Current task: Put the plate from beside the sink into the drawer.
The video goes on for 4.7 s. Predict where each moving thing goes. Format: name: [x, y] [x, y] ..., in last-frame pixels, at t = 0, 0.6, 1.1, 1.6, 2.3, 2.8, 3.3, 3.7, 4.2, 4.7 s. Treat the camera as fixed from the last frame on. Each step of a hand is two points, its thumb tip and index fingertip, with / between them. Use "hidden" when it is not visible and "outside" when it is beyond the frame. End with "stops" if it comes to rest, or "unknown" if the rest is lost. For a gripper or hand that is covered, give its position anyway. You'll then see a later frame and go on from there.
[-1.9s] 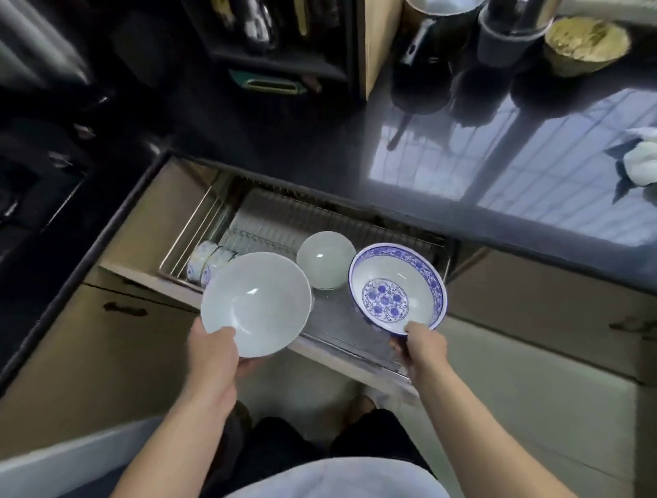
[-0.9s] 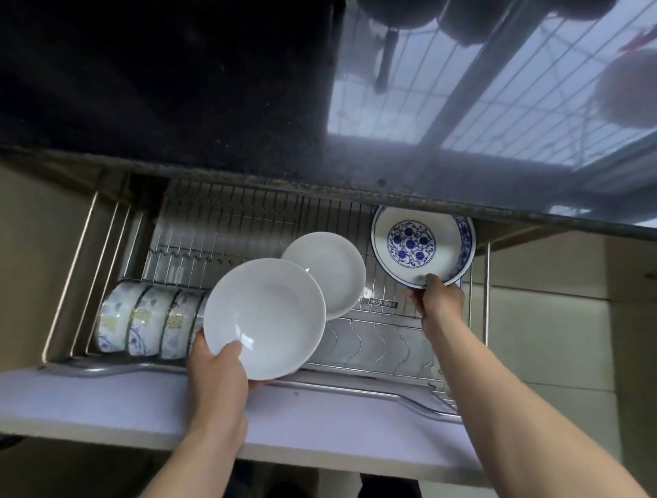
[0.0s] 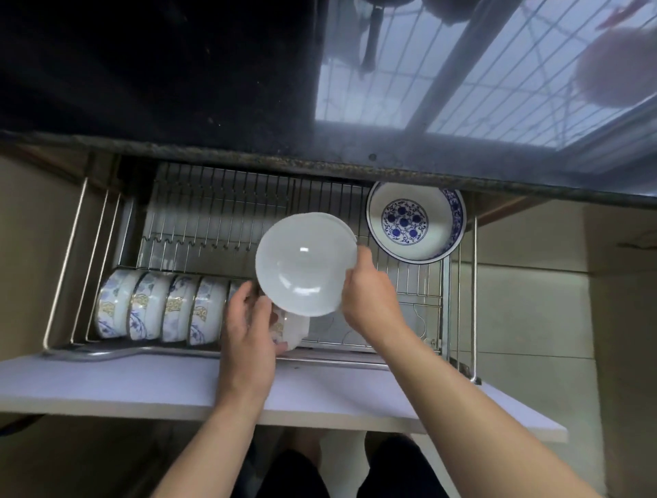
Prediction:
plain white bowl: [306, 265] [314, 255] [337, 254] stops
left hand: [261, 294]/[256, 275] [268, 318]/[264, 293] [334, 341]/[347, 346] outside outside outside outside outside outside outside
right hand: [359, 279]/[353, 254] [351, 272]/[357, 248] [488, 343]/[478, 329] outside outside outside outside outside outside outside

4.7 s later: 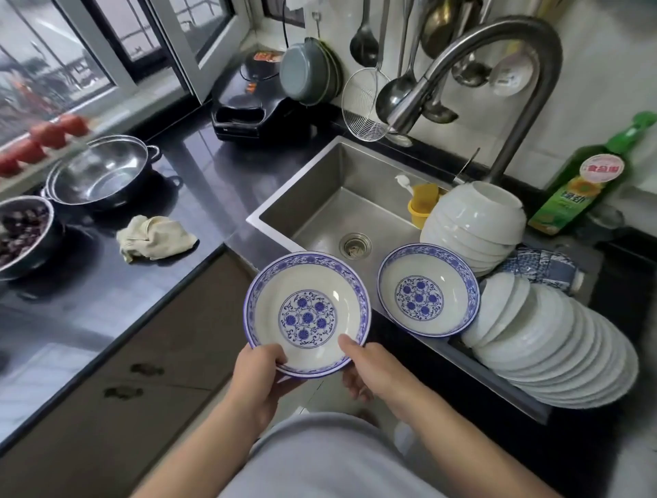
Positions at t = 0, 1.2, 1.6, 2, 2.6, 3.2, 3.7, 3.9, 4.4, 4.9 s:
large blue-patterned bowl: [307, 314] [191, 459] outside outside outside outside outside outside outside outside
blue-patterned bowl: [428, 290] [316, 346] outside outside outside outside outside outside outside outside
left hand: [286, 364]/[291, 335] outside outside outside outside outside outside outside outside outside
right hand: [341, 339]/[341, 374] [351, 373]/[345, 374] outside outside outside outside outside outside outside outside

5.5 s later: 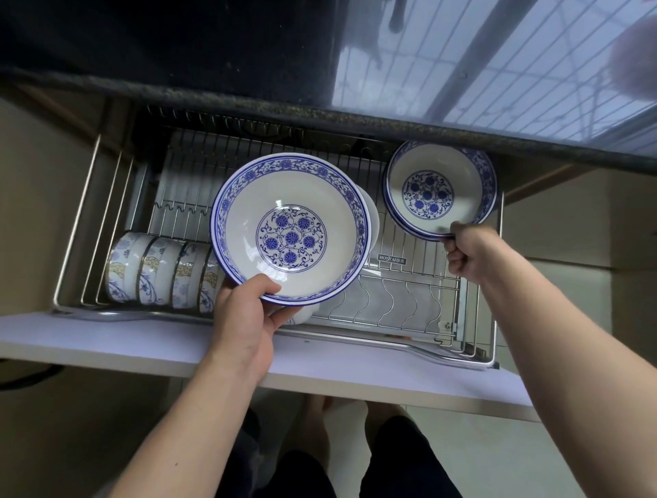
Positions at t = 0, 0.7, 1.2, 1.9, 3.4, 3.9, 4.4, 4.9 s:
plain white bowl: [374, 221] [374, 221] [374, 221] [374, 221] [332, 225] [388, 213] [456, 186] [441, 190]
large blue-patterned bowl: [292, 228] [375, 243] [463, 194] [451, 188] [463, 193] stops
blue-patterned bowl: [441, 189] [402, 214] [402, 214] [402, 214] [402, 214] hidden hidden hidden
left hand: [277, 288]/[274, 258] [297, 260]/[316, 260] [301, 279]/[312, 265] [302, 288]/[317, 276] [296, 287]/[312, 276] [294, 289]/[311, 279] [302, 218]/[276, 227] [291, 210]/[281, 232]
right hand: [454, 228]/[443, 236] [413, 290]/[406, 299] [503, 229]/[491, 237] [478, 218]/[473, 222] [370, 237]/[378, 244] [429, 238]/[423, 245] [488, 213]/[479, 218] [480, 195]/[489, 212]

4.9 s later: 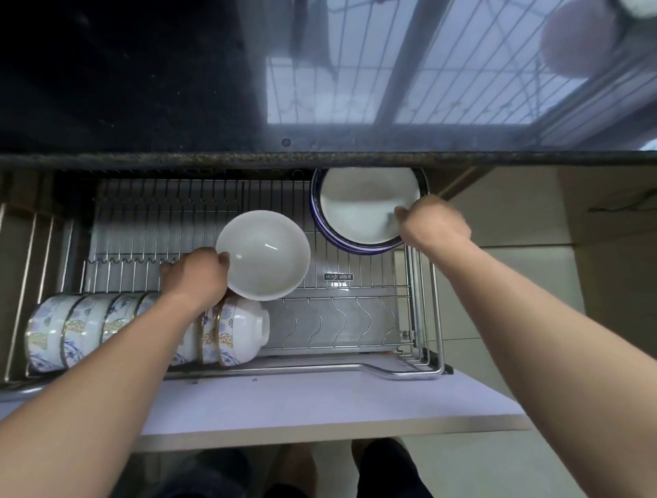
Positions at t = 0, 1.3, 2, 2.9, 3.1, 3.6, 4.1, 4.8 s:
plain white bowl: [370, 202] [356, 235] hidden hidden hidden hidden hidden hidden
plain white bowl: [263, 255] [372, 199] [369, 178] hidden hidden hidden hidden hidden
plain white bowl: hidden [243, 248] [360, 237] [367, 198] stops
left hand: [218, 247]/[212, 270] [199, 258]/[197, 270] [295, 244]/[289, 268] [322, 198]/[320, 211] [323, 197]/[318, 221] [226, 357]/[223, 375] [207, 358]/[211, 368] unknown
right hand: [402, 204]/[417, 218] [407, 208]/[404, 214] [425, 215]/[394, 219] [410, 198]/[419, 193] [414, 189]/[420, 197] [371, 264]/[358, 237] [369, 276]/[365, 266] outside

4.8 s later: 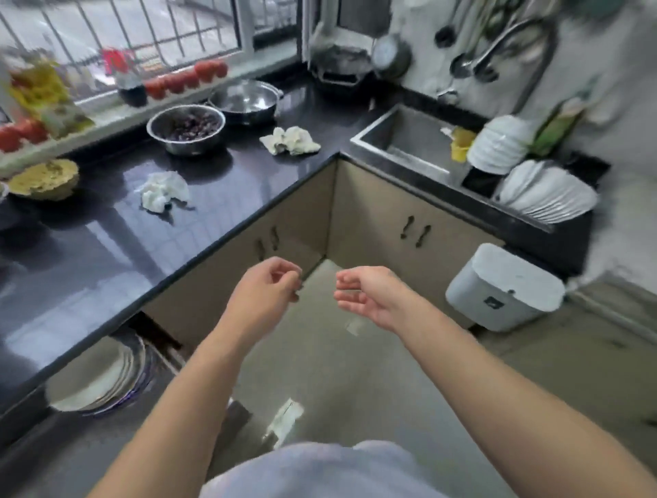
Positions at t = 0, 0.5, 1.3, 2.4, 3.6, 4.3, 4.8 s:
small white plate: [515, 181] [515, 181] [515, 181] [523, 186] [484, 149] [472, 166] [453, 171]
small white plate: [529, 184] [529, 184] [529, 184] [529, 184] [529, 184] [530, 179] [524, 146]
left hand: [291, 280]/[299, 280] [479, 256]/[483, 262] [481, 168]/[483, 173] [489, 159]/[491, 164] [503, 136]/[504, 136] [488, 146]/[489, 142] [465, 151]/[466, 147]
right hand: [336, 281]/[332, 279] [580, 280]/[577, 271] [532, 221]/[527, 220] [545, 186]/[538, 178] [491, 155]/[490, 145] [549, 171]/[547, 172] [556, 151]/[543, 139]

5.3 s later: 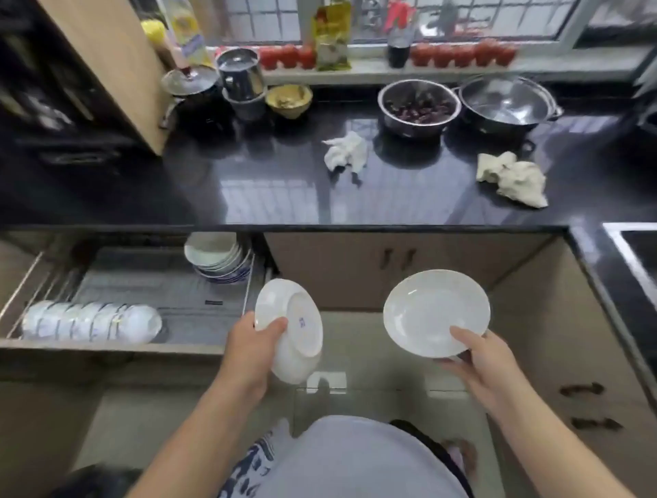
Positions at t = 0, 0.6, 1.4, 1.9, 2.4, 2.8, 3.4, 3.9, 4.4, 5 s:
small white plate: [289, 331] outside outside [13, 269] [15, 272] [18, 276] [17, 272] [24, 272] [30, 272] [33, 276]
small white plate: [436, 313] [127, 294] [48, 279] [29, 282] [32, 283] [34, 284] [36, 284] [37, 283] [40, 285] [17, 279]
left hand: [284, 318]/[280, 316] outside outside [24, 270]/[26, 269] [21, 271]/[24, 269] [22, 274]/[21, 273] [19, 276]/[20, 272] [29, 270]/[30, 271] [31, 273]/[29, 273] outside/[9, 287]
right hand: [449, 329]/[451, 317] [161, 305]/[161, 303] [79, 294]/[87, 294] [57, 296]/[65, 293] [59, 297]/[66, 293] [59, 298]/[68, 294] [62, 298]/[69, 293] [63, 298]/[70, 292] [65, 300]/[73, 295] [43, 292]/[56, 288]

